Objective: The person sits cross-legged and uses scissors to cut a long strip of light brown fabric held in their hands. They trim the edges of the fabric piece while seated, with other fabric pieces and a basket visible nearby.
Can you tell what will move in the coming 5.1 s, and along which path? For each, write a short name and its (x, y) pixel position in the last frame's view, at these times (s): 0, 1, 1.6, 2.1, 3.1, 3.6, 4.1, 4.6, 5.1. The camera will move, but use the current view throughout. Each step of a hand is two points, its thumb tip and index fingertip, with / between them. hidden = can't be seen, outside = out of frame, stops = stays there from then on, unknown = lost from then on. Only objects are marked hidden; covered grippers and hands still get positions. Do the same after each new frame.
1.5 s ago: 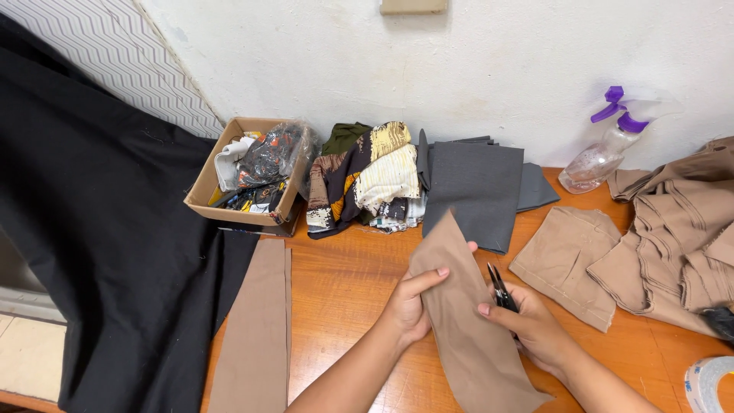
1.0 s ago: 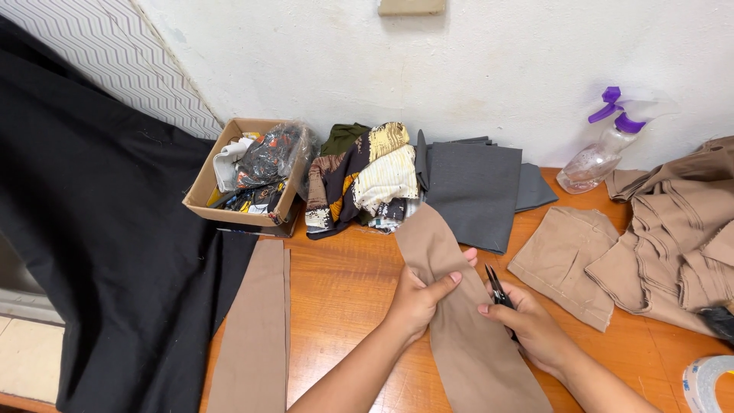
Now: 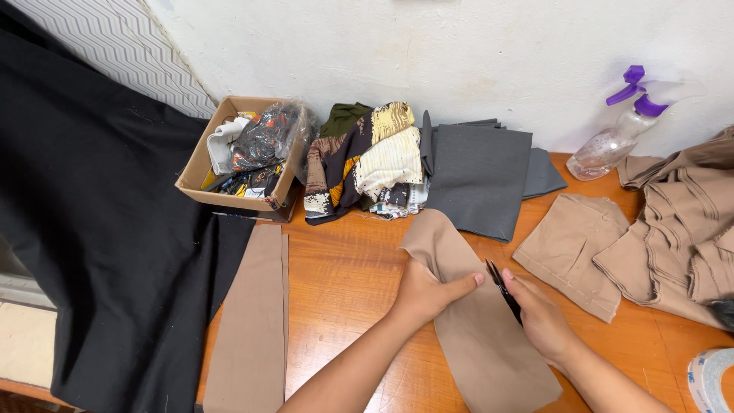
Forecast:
left hand: (481, 276)/(472, 276) (487, 283)/(486, 280) (487, 283)/(475, 292) (486, 283)/(486, 277) (486, 284)/(482, 286) (486, 285)/(487, 276) (484, 283)/(461, 300) (485, 282)/(487, 274) (486, 282)/(486, 277)
right hand: (505, 269)/(471, 270) (500, 271)/(467, 274) (501, 273)/(478, 265) (500, 272)/(465, 276) (501, 272)/(466, 279) (501, 272)/(477, 267) (499, 270)/(472, 268) (498, 272)/(465, 285) (500, 270)/(475, 266)

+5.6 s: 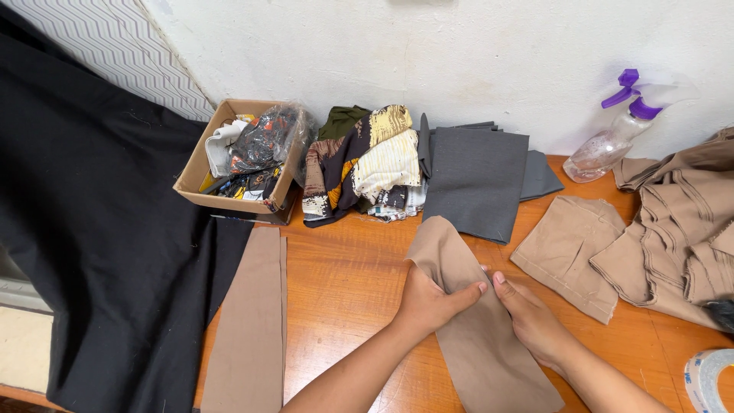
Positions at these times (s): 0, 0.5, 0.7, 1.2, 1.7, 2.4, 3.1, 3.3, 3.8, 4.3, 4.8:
left hand: (483, 284)/(480, 284) (479, 283)/(480, 286) (482, 285)/(483, 279) (483, 284)/(484, 278) (483, 285)/(483, 278) (482, 284)/(482, 279) (490, 292)/(492, 272) stops
right hand: (495, 271)/(460, 277) (496, 272)/(469, 272) (495, 272)/(462, 277) (497, 272)/(470, 270) (495, 271)/(468, 271) (495, 272)/(471, 271) (501, 272)/(484, 265) stops

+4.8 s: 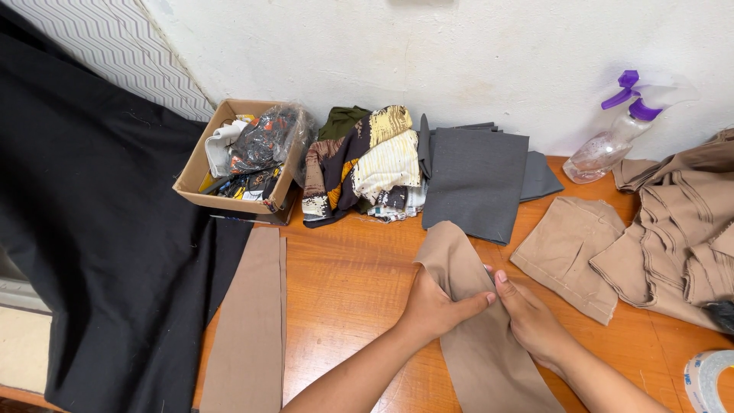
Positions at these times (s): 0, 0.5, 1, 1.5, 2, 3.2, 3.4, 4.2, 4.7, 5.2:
light brown fabric strip: (479, 326) (480, 326) (480, 325) (470, 315) stops
left hand: (493, 295)/(495, 275) (492, 294)/(495, 273) (492, 295)/(495, 272) (453, 258)/(460, 231) (472, 270)/(467, 230) (478, 277)/(463, 240) (478, 277)/(460, 245) (478, 278)/(410, 209) (476, 278)/(416, 212) (476, 277)/(440, 226)
right hand: (501, 270)/(482, 268) (499, 270)/(479, 266) (500, 268)/(480, 266) (483, 295)/(466, 283) (483, 294)/(473, 263) (497, 272)/(463, 298) stops

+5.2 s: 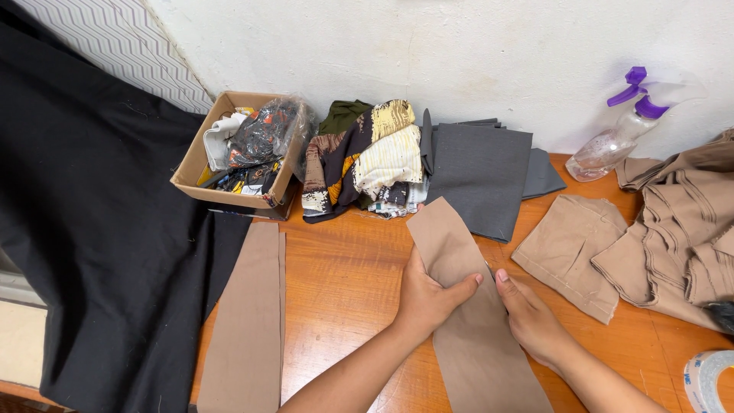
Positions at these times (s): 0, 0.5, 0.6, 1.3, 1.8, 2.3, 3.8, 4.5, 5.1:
left hand: (478, 275)/(442, 223) (477, 275)/(444, 227) (478, 276)/(449, 235) (480, 275)/(452, 235) (455, 261)/(464, 236) (475, 267)/(472, 254) (481, 277)/(469, 250) (481, 277)/(466, 248) (479, 272)/(458, 243)
right hand: (500, 269)/(464, 294) (499, 269)/(471, 300) (499, 269)/(468, 298) (497, 268)/(468, 298) (484, 291)/(468, 281) (504, 269)/(471, 277) (502, 267)/(464, 284) (502, 268)/(468, 290) (505, 272)/(472, 277)

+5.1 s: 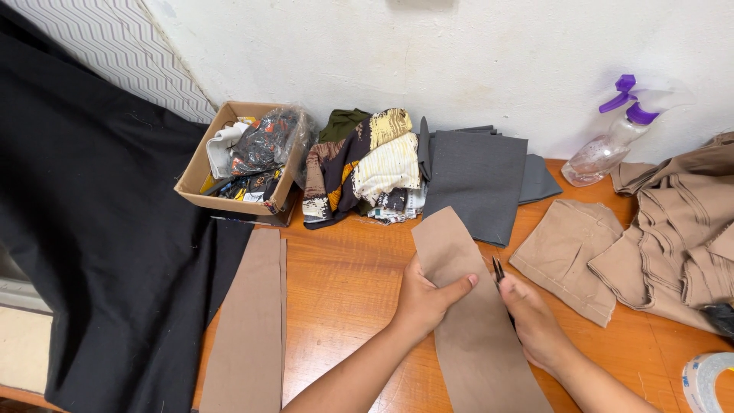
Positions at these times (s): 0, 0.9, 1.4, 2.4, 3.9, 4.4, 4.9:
left hand: (476, 276)/(455, 248) (457, 257)/(473, 259) (474, 278)/(461, 270) (481, 283)/(465, 262) stops
right hand: (502, 276)/(470, 281) (493, 284)/(467, 290) stops

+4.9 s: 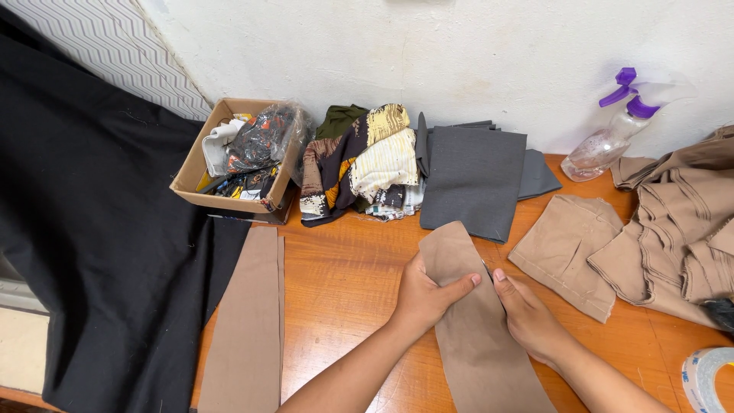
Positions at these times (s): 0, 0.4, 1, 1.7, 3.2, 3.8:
right hand: (495, 269)/(463, 292) (496, 268)/(469, 295) (498, 268)/(463, 286) (499, 268)/(464, 284) (500, 268)/(472, 278) (501, 266)/(467, 279)

